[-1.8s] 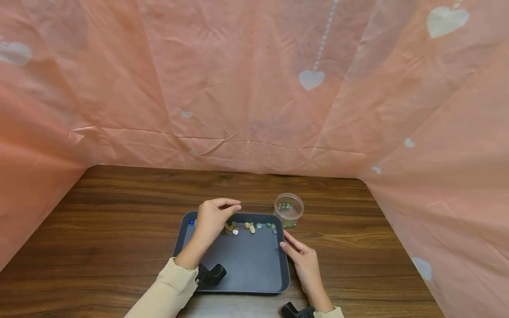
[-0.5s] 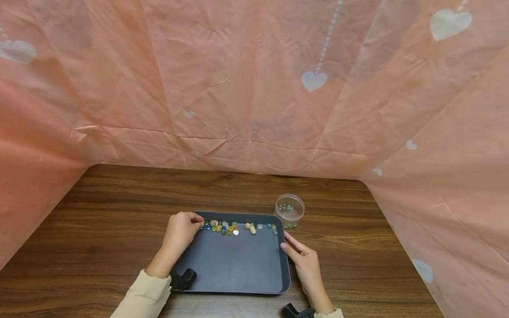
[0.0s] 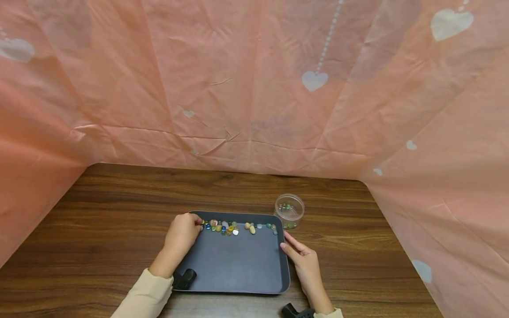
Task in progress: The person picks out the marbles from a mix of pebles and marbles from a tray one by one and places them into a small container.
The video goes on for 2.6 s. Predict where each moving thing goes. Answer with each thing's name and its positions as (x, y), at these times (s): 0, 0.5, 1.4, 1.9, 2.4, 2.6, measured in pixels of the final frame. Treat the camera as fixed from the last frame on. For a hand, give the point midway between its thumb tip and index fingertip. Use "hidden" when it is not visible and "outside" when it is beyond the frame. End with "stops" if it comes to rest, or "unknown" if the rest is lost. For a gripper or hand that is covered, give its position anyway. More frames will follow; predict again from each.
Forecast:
small glass marble: (202, 227) (204, 226) (251, 205) (286, 208) hidden hidden
left hand: (206, 226) (207, 226) (257, 204) (292, 207) (295, 210) (296, 210)

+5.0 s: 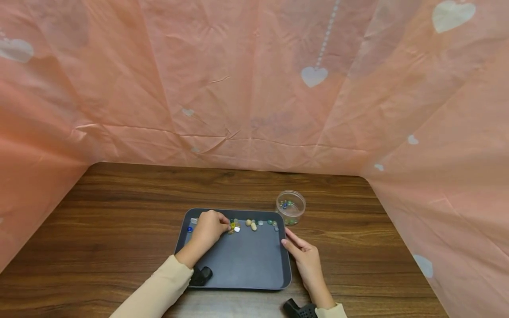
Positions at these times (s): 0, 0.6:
blue glass marble: (229, 226) (235, 217)
left hand: (235, 227) (240, 216)

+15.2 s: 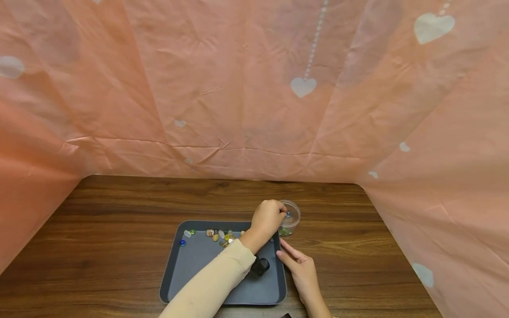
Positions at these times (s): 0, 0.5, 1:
left hand: (291, 213) (292, 212) (263, 213)

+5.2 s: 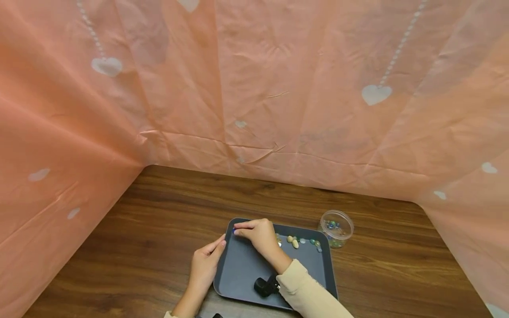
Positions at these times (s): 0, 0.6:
cobalt blue marble: (235, 230) (306, 210)
right hand: (239, 228) (315, 210)

